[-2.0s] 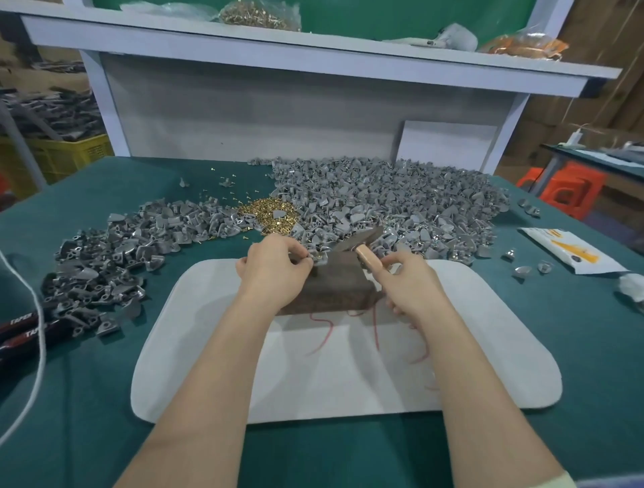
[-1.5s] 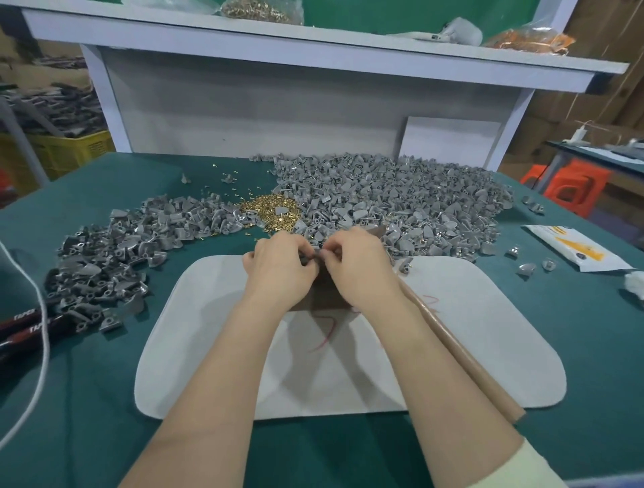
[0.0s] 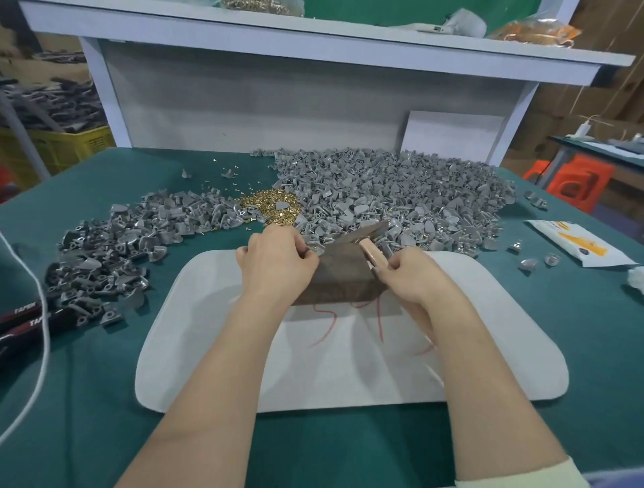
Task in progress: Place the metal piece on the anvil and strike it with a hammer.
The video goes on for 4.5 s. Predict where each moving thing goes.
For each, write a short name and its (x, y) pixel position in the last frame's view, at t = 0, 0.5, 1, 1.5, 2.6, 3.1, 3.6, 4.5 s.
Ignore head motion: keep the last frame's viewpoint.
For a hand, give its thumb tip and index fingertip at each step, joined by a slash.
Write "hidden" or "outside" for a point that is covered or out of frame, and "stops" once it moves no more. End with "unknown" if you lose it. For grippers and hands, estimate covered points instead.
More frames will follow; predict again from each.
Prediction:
wooden-handled hammer: (374, 255) (356, 214) (341, 232) (347, 214) (340, 218) (339, 217) (339, 218) (355, 232)
small gray metal piece: (315, 249) (313, 250) (311, 251) (332, 254) (332, 253) (332, 253) (332, 253) (315, 250)
left hand: (306, 247)/(308, 253) (305, 246)/(305, 251) (305, 247)/(304, 257) (322, 252)/(323, 257) (327, 252)/(326, 257) (331, 252)/(328, 257) (330, 252)/(328, 259) (308, 251)/(307, 259)
right hand: (375, 269)/(387, 280) (366, 235)/(357, 201) (355, 247)/(339, 214) (349, 245)/(334, 239) (342, 243)/(332, 226) (335, 247)/(327, 228) (337, 247)/(329, 244) (364, 245)/(346, 214)

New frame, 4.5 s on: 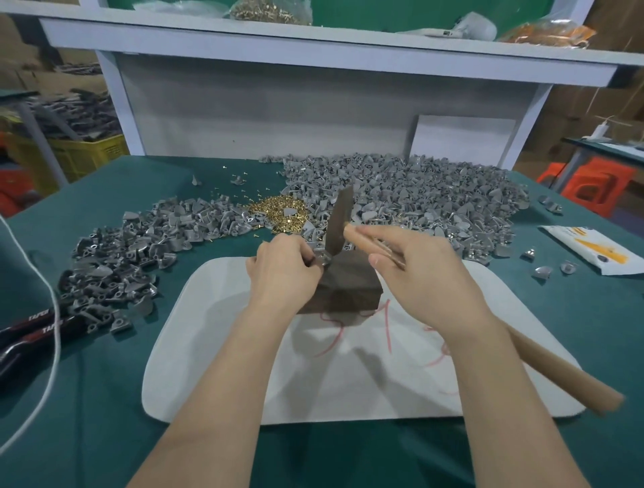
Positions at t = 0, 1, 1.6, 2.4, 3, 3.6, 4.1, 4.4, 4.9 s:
wooden-handled hammer: (362, 240) (332, 217) (332, 223) (334, 223) (357, 221) (347, 222) (350, 216) (348, 218) (390, 217)
left hand: (315, 259)/(314, 267) (325, 257)/(324, 260) (325, 256)/(323, 261) (325, 256)/(323, 258) (309, 253)/(307, 258) (309, 252)/(307, 260) (309, 252)/(308, 261) (310, 252)/(309, 263) (312, 250)/(314, 265)
right hand: (371, 253)/(353, 222) (327, 248)/(326, 247) (332, 249)/(324, 232) (336, 249)/(329, 242) (370, 240)/(356, 202) (362, 244)/(337, 207) (370, 243)/(348, 201) (368, 243)/(344, 201) (387, 219)/(389, 214)

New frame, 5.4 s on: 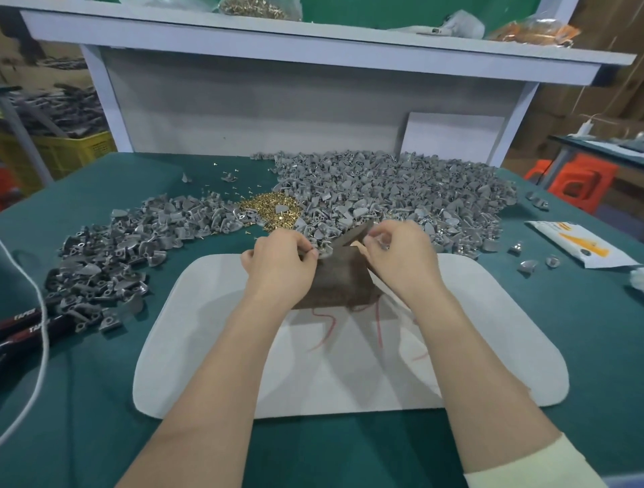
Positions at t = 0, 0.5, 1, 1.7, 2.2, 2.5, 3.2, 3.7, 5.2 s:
wooden-handled hammer: (370, 262) (420, 302) (420, 302) (420, 302) (420, 302) (420, 302) (420, 302) (420, 302) (348, 229)
right hand: (365, 236)/(365, 235) (328, 240)/(326, 246) (328, 242)/(327, 250) (367, 241)/(366, 236) (324, 242)/(322, 247) (324, 244)/(320, 250) (326, 244)/(320, 246) (327, 246)/(322, 249) (369, 250)/(355, 217)

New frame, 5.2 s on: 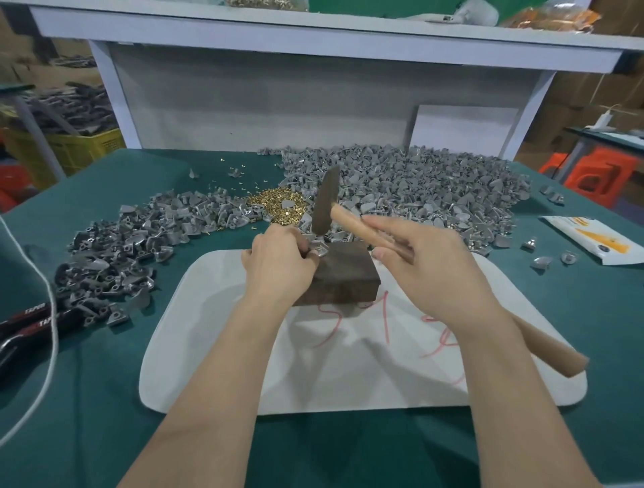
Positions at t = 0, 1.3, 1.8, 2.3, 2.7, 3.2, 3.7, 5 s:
wooden-handled hammer: (354, 224) (374, 252) (430, 303) (507, 375) stops
small gray metal piece: (318, 248) (307, 238) (218, 211) hidden hidden hidden hidden hidden
small gray metal piece: hidden hidden hidden hidden (252, 206) (239, 208) (254, 193) (338, 226)
left hand: (312, 249)/(311, 254) (308, 232)/(308, 234) (230, 204)/(214, 188) (197, 225)/(185, 223) (240, 218)/(224, 195) (231, 209)/(226, 207) (248, 196)/(251, 197) (331, 235)/(338, 238)
right hand: (376, 246)/(361, 212) (373, 244)/(379, 232) (338, 199)/(340, 159) (242, 218)/(238, 221) (253, 201)/(250, 206) (271, 235)/(277, 237) (260, 207)/(257, 217) (340, 230)/(337, 220)

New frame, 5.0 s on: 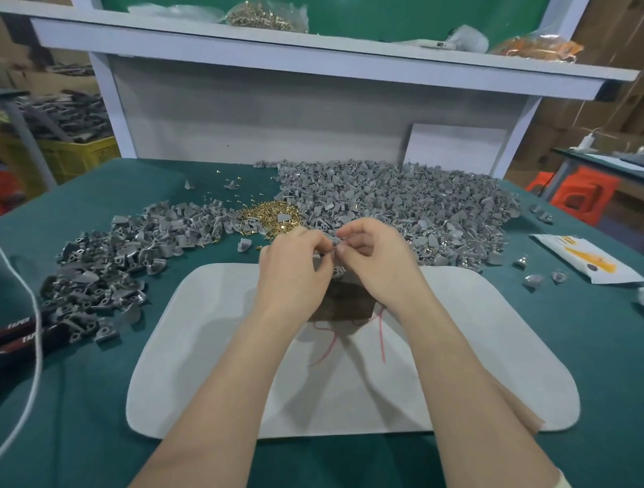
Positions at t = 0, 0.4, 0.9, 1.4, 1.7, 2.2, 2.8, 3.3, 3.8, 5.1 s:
wooden-handled hammer: (508, 400) (508, 400) (508, 400) (508, 400) (508, 400) (508, 400) (508, 400) (508, 400) (508, 400) (352, 248)
small gray metal piece: (335, 242) (335, 250) (330, 265) (331, 265) (331, 266) (331, 266) (334, 268) (332, 266) (325, 267) (320, 265)
left hand: (328, 251)/(335, 254) (332, 255)/(329, 245) (326, 269)/(328, 266) (326, 266)/(326, 266) (329, 268)/(327, 264) (330, 264)/(326, 266) (329, 268)/(328, 270) (331, 267)/(329, 269) (320, 264)/(318, 269) (318, 266)/(314, 272)
right hand: (337, 246)/(335, 236) (349, 243)/(345, 247) (334, 259)/(333, 262) (337, 258)/(334, 262) (335, 258)/(333, 262) (338, 258)/(336, 261) (344, 256)/(334, 262) (338, 259)/(334, 261) (385, 258)/(393, 277) (365, 264)/(344, 229)

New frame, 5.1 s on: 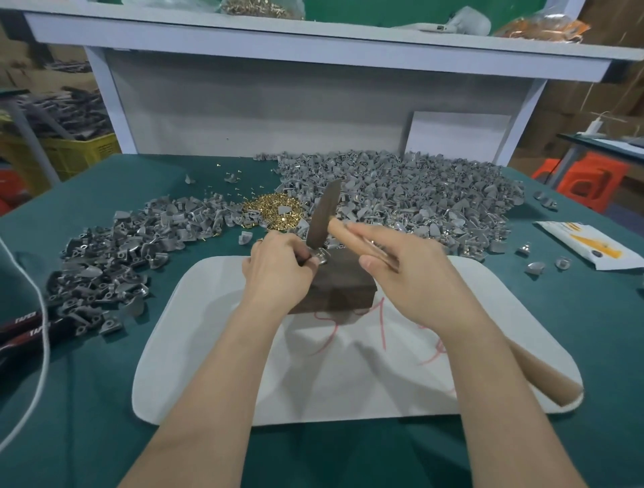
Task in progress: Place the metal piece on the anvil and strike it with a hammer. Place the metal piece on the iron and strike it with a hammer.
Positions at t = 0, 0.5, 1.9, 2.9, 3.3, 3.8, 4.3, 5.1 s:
wooden-handled hammer: (349, 236) (360, 219) (371, 242) (379, 277) stops
small gray metal piece: (320, 256) (318, 255) (317, 254) (206, 222) hidden hidden hidden hidden
small gray metal piece: (245, 237) (245, 237) (245, 237) (245, 237) (272, 225) (311, 206) (231, 200) (322, 229)
left hand: (318, 256)/(314, 263) (316, 255)/(311, 262) (311, 251)/(310, 266) (212, 223)/(206, 208) (217, 225)/(207, 214) (322, 219)/(324, 205) (238, 201)/(249, 202) (321, 226)/(322, 234)
right hand: (364, 254)/(343, 218) (378, 238)/(367, 198) (374, 260)/(374, 249) (298, 205)/(298, 178) (245, 231)/(246, 233) (312, 206)/(315, 208) (286, 229)/(283, 230) (325, 208)/(321, 206)

